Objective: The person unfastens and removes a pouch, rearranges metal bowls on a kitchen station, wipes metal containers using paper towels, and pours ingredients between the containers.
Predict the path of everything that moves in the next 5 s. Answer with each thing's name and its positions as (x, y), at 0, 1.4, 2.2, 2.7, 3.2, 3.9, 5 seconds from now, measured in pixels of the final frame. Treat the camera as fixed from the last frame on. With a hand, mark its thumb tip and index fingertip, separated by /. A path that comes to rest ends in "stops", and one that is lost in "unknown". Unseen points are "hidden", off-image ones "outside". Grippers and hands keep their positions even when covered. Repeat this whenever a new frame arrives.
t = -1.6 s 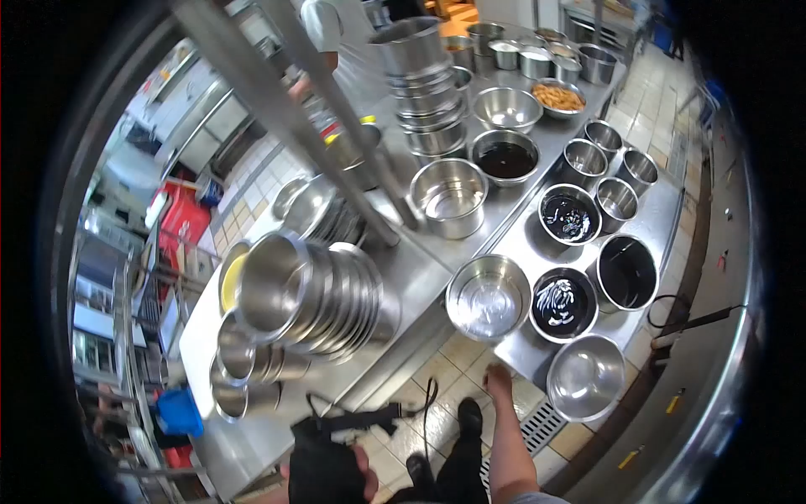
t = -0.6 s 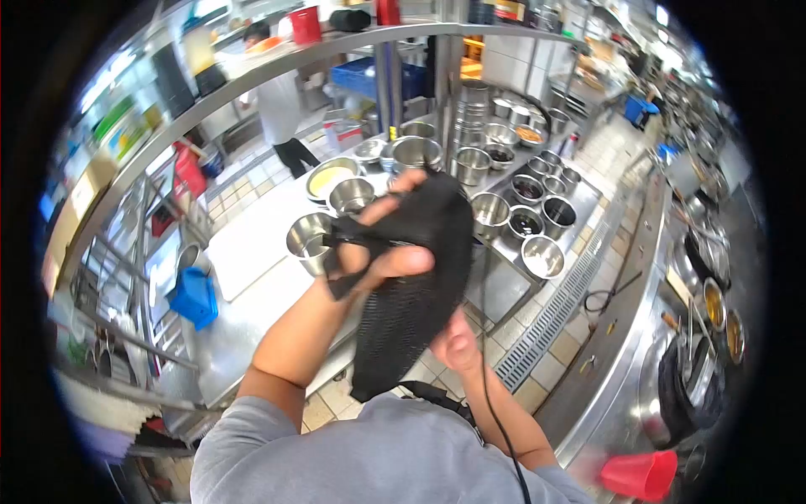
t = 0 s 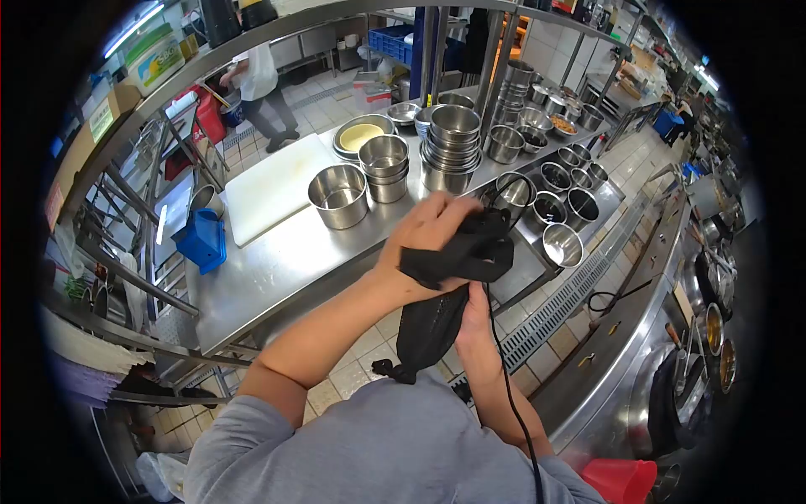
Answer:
black waist pouch: (447, 290) (438, 271) (616, 286) (511, 440) (494, 458) (492, 447) hidden
left hand: (485, 259)/(477, 199) (444, 287)/(445, 223) (588, 292)/(626, 265) (520, 442)/(526, 449) (353, 356)/(349, 351) (310, 384)/(307, 385) (311, 365)/(306, 365)
right hand: (475, 264)/(450, 254) (459, 257)/(456, 248) unknown

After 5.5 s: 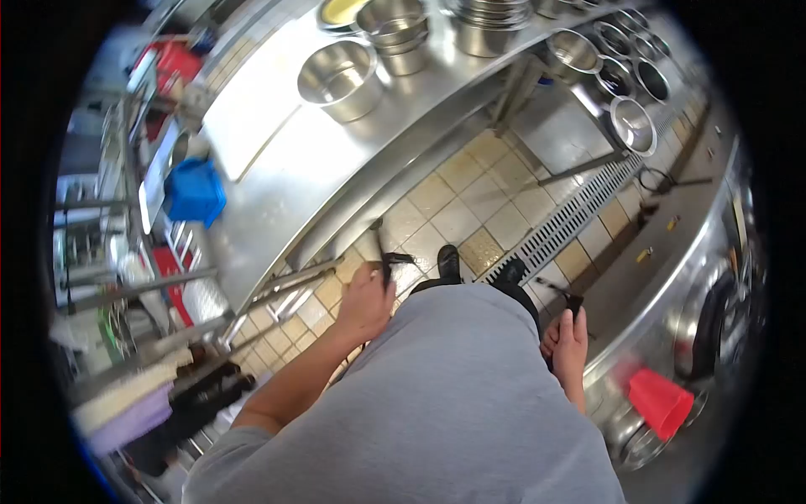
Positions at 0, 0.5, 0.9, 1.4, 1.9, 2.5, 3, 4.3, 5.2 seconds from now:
red plastic pitcher: (660, 402) (660, 402) (660, 402) (660, 402) (660, 402) (660, 402) (630, 497) (602, 487) (602, 487)
long steel ladles: (744, 284) (744, 284) (744, 284) (744, 284) (744, 284) (744, 284) (744, 284) (744, 284) (796, 288)
left hand: (393, 284)/(384, 272) (438, 292)/(430, 272) (465, 317)/(470, 292) (485, 338)/(489, 301) (495, 230)/(497, 207) (667, 411)/(682, 412) outside (749, 232)/(757, 228) (788, 251)/(786, 242)
right hand: (567, 307)/(562, 308) (573, 261)/(560, 259) (495, 307)/(489, 296) (485, 339)/(484, 320) (690, 415)/(689, 409) outside outside (753, 325)/(751, 322) (767, 327)/(766, 327)

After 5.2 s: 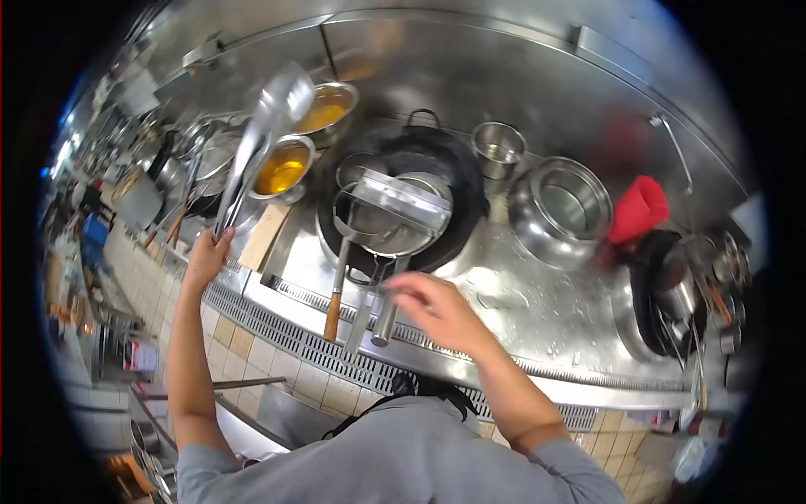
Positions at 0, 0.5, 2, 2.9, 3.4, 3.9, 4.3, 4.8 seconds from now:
long steel ladles: (259, 145) (312, 167) hidden hidden hidden hidden hidden hidden
bunch of four small steel pots: (208, 454) (208, 454) (208, 454) (182, 427) (189, 446) (198, 450) stops
left hand: (235, 226)/(229, 239) (338, 244)/(360, 284) outside outside outside outside outside outside
right hand: (399, 295)/(395, 282) (408, 354)/(407, 358) (232, 444)/(237, 444) (173, 422)/(173, 423) (187, 444)/(186, 450) outside outside unknown

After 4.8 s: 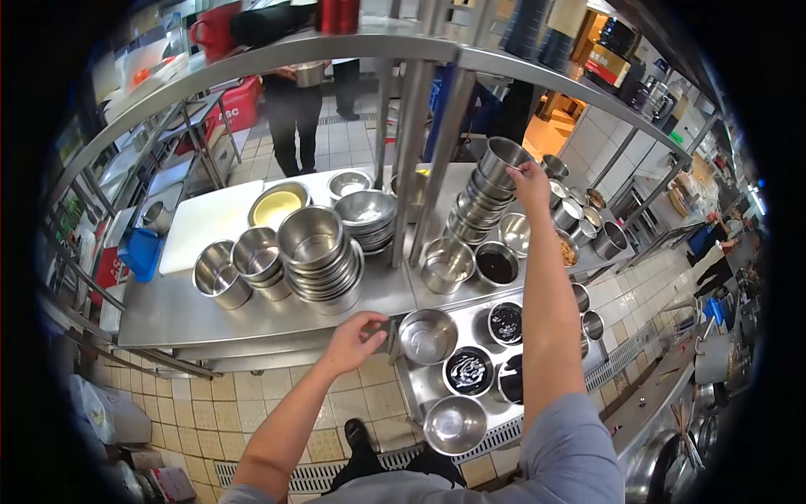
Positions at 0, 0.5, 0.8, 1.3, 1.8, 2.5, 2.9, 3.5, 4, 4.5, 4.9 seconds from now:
small steel pot: (505, 161) (619, 194) (619, 321) (573, 359) (554, 339) stops
small steel pot: (494, 184) (586, 215) (611, 354) (572, 385) (603, 354) (598, 349) stops
small steel pot: hidden hidden hidden hidden hidden hidden (510, 238) hidden hidden (592, 366) (557, 370)
stack of nested steel pots: (480, 204) (480, 204) (480, 204) (480, 204) (480, 204) (487, 173) (528, 182) (582, 376) (570, 364) (606, 339) (604, 373)
left hand: (384, 334)/(383, 312) (594, 236)/(581, 177) (625, 350)/(603, 323) (570, 372)/(566, 363) (560, 323)/(560, 319) (510, 185)/(497, 177) (575, 200)/(531, 166) (613, 387)/(597, 378) (592, 367)/(579, 351) (640, 361)/(616, 349) (636, 386)/(617, 370)
right hand: (505, 169)/(516, 170) (636, 218)/(636, 214) (639, 330)/(638, 310) (609, 367)/(609, 334) (622, 366)/(622, 359) (561, 222)/(555, 204) (569, 209)/(546, 182) (617, 378)/(606, 347) (599, 366)/(593, 339) (647, 348)/(637, 318) (635, 374)/(627, 350)

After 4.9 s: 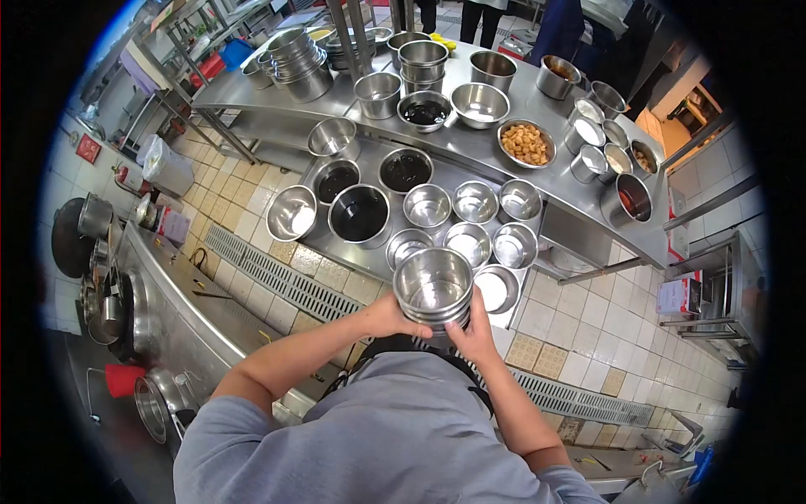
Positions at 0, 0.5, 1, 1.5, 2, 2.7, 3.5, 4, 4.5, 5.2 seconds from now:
small steel pot: hidden hidden (465, 294) (440, 273) stops
small steel pot: hidden hidden hidden hidden hidden (555, 264) (501, 298) (497, 290) (485, 197) (424, 164)
stack of nested steel pots: (435, 290) (438, 253) (461, 244) (477, 267) (476, 121) (597, 241) (570, 261) (574, 281) (583, 297) (560, 207)
left hand: (429, 335)/(435, 289) (435, 293)/(433, 244) (441, 282)/(446, 238) (455, 313)/(456, 248) (438, 149)/(448, 112) (394, 144)/(391, 145) (371, 135)/(371, 132) (497, 265)/(501, 258) (476, 177)/(472, 174) (539, 236)/(541, 174)
right hand: (444, 318)/(465, 273) (451, 285)/(476, 240) (477, 277)/(503, 221) (499, 286)/(517, 248) (481, 156)/(502, 136) (589, 250)/(591, 249) (568, 275)/(570, 275) (572, 292)/(571, 296) (577, 311)/(581, 313) (559, 242)/(600, 198)

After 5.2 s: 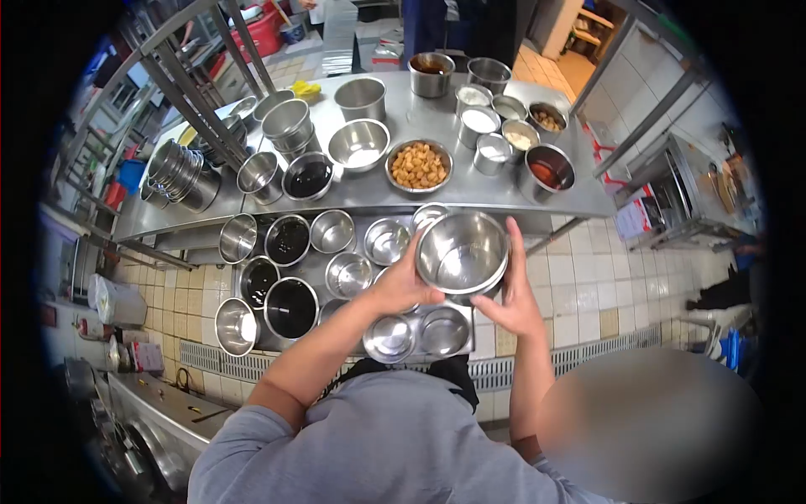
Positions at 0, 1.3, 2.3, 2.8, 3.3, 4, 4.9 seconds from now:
stack of nested steel pots: (462, 255) (404, 157) (365, 184) (365, 184) hidden hidden hidden
left hand: (448, 300)/(432, 220) (410, 191)/(375, 133) (192, 201)/(199, 185) unknown
right hand: (471, 299)/(501, 227) (420, 165)/(420, 136) (455, 189)/(460, 180) (67, 157)/(73, 153) (76, 119)/(80, 111) (87, 103)/(90, 97) (76, 120)/(78, 116)

